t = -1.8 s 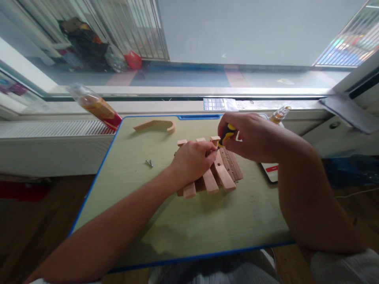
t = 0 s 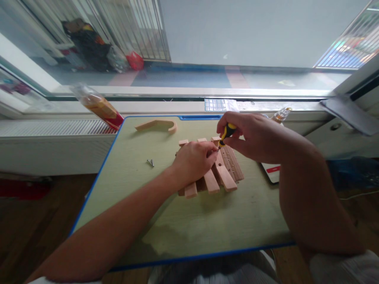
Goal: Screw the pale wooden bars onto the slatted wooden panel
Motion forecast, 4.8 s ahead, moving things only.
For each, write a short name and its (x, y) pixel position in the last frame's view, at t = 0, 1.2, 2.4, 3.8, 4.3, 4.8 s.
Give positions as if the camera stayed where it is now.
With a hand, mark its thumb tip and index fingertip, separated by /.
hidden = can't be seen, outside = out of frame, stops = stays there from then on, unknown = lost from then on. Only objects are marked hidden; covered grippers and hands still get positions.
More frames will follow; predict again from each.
left hand: (216, 152)/(217, 153) (211, 154)/(215, 153) (226, 146)/(224, 141) (224, 142)/(225, 140) (224, 143)/(226, 142) (222, 144)/(221, 137)
right hand: (231, 140)/(221, 135) (219, 137)/(227, 132) (225, 132)/(221, 119) (218, 129)/(226, 126) (228, 127)/(220, 123) (222, 132)/(226, 127)

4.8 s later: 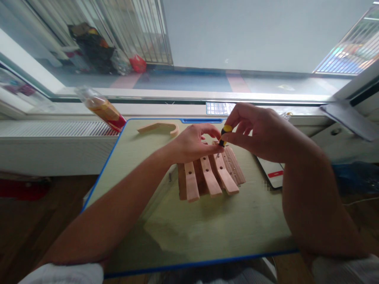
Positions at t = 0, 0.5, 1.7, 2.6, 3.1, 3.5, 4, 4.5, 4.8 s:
right hand: (225, 137)/(229, 132) (222, 140)/(231, 132) (219, 139)/(233, 133) (226, 136)/(228, 134) (223, 136)/(231, 132) (228, 137)/(221, 128) (227, 140)/(232, 135) (221, 139)/(236, 133) (223, 141)/(231, 132)

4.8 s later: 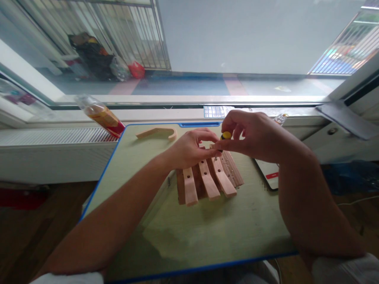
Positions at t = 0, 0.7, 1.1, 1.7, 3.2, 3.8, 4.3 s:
right hand: (219, 145)/(226, 136) (222, 141)/(225, 139) (217, 143)/(232, 139) (225, 140)/(219, 134) (215, 137)/(235, 136) (223, 137)/(219, 132) (216, 139)/(227, 135)

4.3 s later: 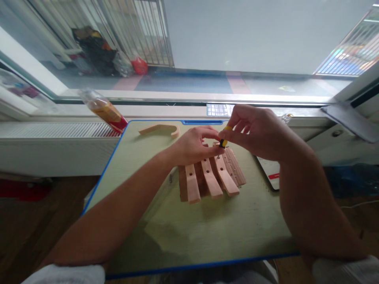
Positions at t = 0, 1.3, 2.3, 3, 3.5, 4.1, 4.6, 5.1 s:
right hand: (221, 136)/(232, 133) (222, 137)/(225, 135) (224, 136)/(219, 129) (217, 137)/(228, 135) (215, 135)/(233, 134) (223, 136)/(223, 134) (216, 138)/(229, 133) (221, 138)/(217, 128)

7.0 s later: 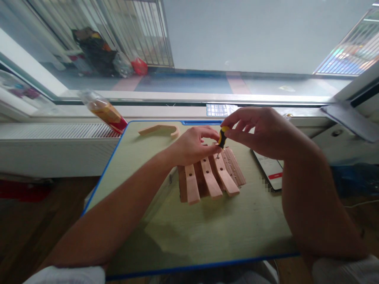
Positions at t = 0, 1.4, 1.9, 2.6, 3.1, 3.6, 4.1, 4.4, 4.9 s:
right hand: (226, 133)/(224, 134) (221, 135)/(222, 133) (216, 137)/(229, 132) (221, 135)/(222, 132) (214, 136)/(230, 131) (222, 136)/(217, 129) (219, 137)/(225, 135) (214, 137)/(227, 133) (216, 136)/(219, 130)

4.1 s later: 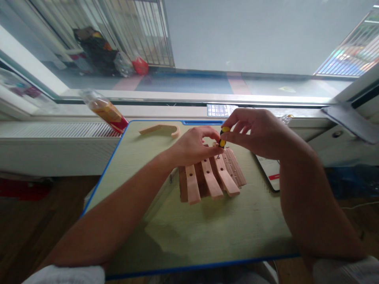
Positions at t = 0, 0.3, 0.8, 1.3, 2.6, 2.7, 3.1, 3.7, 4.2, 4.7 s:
right hand: (221, 138)/(226, 135) (215, 137)/(228, 134) (217, 136)/(220, 130) (221, 136)/(221, 135) (223, 138)/(220, 133) (223, 138)/(221, 135) (224, 140)/(227, 136) (220, 142)/(230, 136) (224, 137)/(223, 136) (214, 138)/(229, 136)

